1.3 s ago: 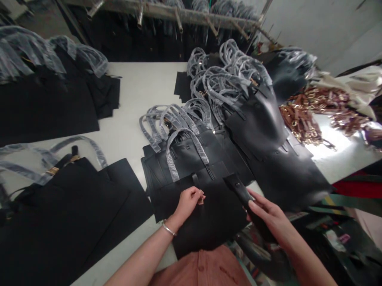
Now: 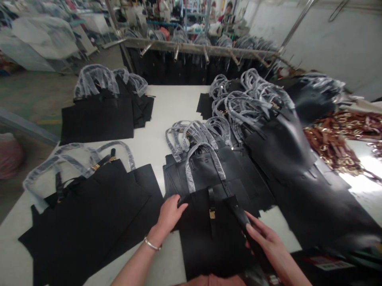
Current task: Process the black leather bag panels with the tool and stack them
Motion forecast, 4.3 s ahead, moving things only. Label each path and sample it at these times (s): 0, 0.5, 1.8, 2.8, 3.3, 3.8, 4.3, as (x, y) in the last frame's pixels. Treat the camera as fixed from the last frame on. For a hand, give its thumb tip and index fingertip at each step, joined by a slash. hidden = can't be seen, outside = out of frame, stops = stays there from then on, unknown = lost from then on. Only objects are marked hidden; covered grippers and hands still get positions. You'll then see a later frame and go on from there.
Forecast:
black electric thread trimmer: (249, 232) (270, 234) (244, 230) (249, 225) (224, 224) (224, 222) (219, 220)
black leather bag panel with wrapped handle: (216, 237) (192, 226) (205, 233) (205, 233) (202, 235) (204, 235) (203, 233)
left hand: (187, 203)/(183, 204) (206, 179)/(209, 177) (215, 222)/(219, 210) (216, 222)/(218, 212) (215, 228)/(218, 223) (214, 227)/(217, 224) (216, 231)/(217, 227)
right hand: (246, 222)/(244, 212) (273, 226)/(268, 217) (236, 214)/(232, 206) (246, 218)/(242, 208) (216, 213)/(213, 205) (216, 213)/(216, 205) (213, 214)/(213, 204)

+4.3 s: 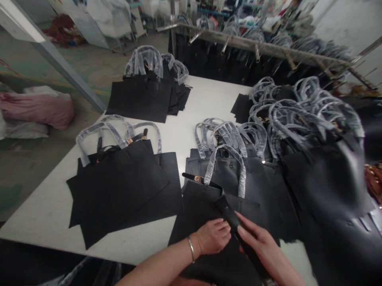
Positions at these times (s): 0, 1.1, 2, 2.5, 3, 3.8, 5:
black electric thread trimmer: (241, 234) (202, 207) hidden hidden (254, 251) outside (309, 252)
black leather bag panel with wrapped handle: (215, 237) (218, 230) (201, 221) (151, 232) (153, 208) (154, 172) (154, 172)
black leather bag panel with wrapped handle: (238, 201) (238, 201) (238, 201) (238, 201) (238, 201) (231, 193) (232, 207)
left hand: (228, 241)/(229, 237) (229, 244)/(226, 239) (202, 197)/(195, 185) (141, 189)/(137, 180) unknown
right hand: (237, 225)/(234, 213) (192, 187)/(193, 181) unknown

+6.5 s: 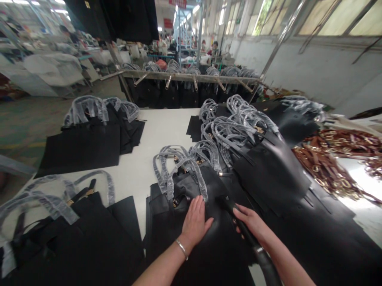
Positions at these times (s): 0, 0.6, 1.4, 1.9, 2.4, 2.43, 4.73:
black electric thread trimmer: (244, 227) (232, 233) (219, 251) (215, 243) (184, 247) (182, 249) (218, 252)
black leather bag panel with wrapped handle: (206, 242) (198, 249) (191, 264) (189, 267) (187, 267) (187, 266) (180, 269)
left hand: (210, 218)/(206, 201) (213, 225)/(209, 207) (197, 272)/(200, 251) (199, 278)/(200, 252) (202, 279)/(201, 253) (202, 278)/(201, 253) (179, 213)/(172, 218)
right hand: (233, 209)/(231, 204) (225, 222)/(222, 215) (214, 243)/(213, 230) (205, 235)/(209, 222) (172, 235)/(175, 222) (170, 237)/(173, 224) (219, 261)/(222, 239)

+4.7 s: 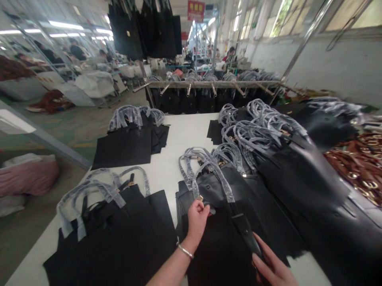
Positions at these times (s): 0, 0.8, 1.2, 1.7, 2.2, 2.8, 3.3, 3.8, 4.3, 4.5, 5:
black electric thread trimmer: (249, 245) (232, 252) (228, 255) (233, 251) (234, 251) (238, 259) (238, 260) (240, 260) (243, 257) (243, 250) (249, 258)
left hand: (210, 205)/(203, 209) (200, 212)/(198, 211) (199, 206)/(197, 204) (200, 220)/(193, 218) (199, 227)/(193, 225) (208, 231)/(208, 227) (211, 233)/(210, 227) (213, 234)/(212, 227) (214, 235)/(213, 228) (214, 235)/(212, 227) (212, 236)/(211, 225)
right hand: (253, 250)/(252, 235) (235, 259)/(231, 236) (233, 267)/(227, 242) (235, 258)/(232, 236) (235, 258)/(232, 235) (239, 264)/(231, 243) (233, 248)/(225, 236) (236, 248)/(227, 235) (239, 247)/(228, 236) (237, 235)/(229, 224) (239, 241)/(229, 231)

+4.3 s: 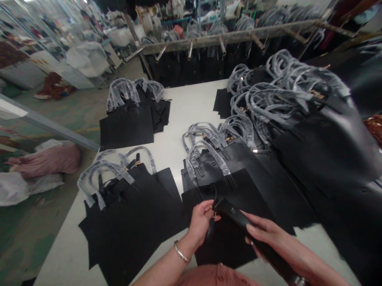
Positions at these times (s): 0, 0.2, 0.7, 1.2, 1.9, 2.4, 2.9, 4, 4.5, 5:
black electric thread trimmer: (248, 230) (249, 224) (255, 232) (250, 229) (250, 229) (251, 226) (266, 221) hidden (287, 233) (288, 228)
black leather bag panel with wrapped handle: (226, 216) (225, 217) (225, 216) (225, 216) (226, 217) (226, 219) (221, 222) (275, 233) (245, 221) (244, 220)
left hand: (219, 209)/(218, 203) (219, 209)/(217, 202) (217, 209)/(216, 200) (214, 204)/(216, 205) (224, 211)/(222, 201) (223, 215)/(220, 202) (211, 190)/(213, 177) (219, 166)/(223, 178) (242, 222)/(246, 209) (244, 222)/(248, 207)
right hand: (245, 222)/(234, 210) (243, 211)/(235, 199) (245, 217)/(235, 206) (244, 220)/(234, 206) (246, 221)/(239, 207) (244, 219)/(237, 205) (260, 211)/(260, 201) unknown

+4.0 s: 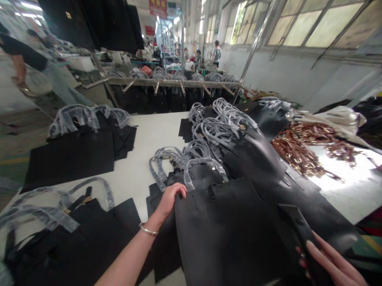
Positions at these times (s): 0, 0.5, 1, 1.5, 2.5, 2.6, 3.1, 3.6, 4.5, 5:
black electric thread trimmer: hidden (240, 238) (241, 233) (257, 231) (227, 239) (224, 237) (218, 228) (201, 237) (196, 231) (203, 231)
black leather bag panel with wrapped handle: (227, 238) (210, 238) (209, 236) (208, 244) (203, 245) (203, 246) (203, 244) (204, 243) (195, 242) (154, 243)
left hand: (181, 187)/(185, 198) (209, 241)/(211, 226) (210, 240)/(212, 223) (204, 251)/(211, 232) (206, 254)/(209, 234) (207, 254)/(209, 234) (207, 257)/(209, 238) (207, 258)/(210, 251) (173, 218)/(170, 206) (151, 220)/(156, 207)

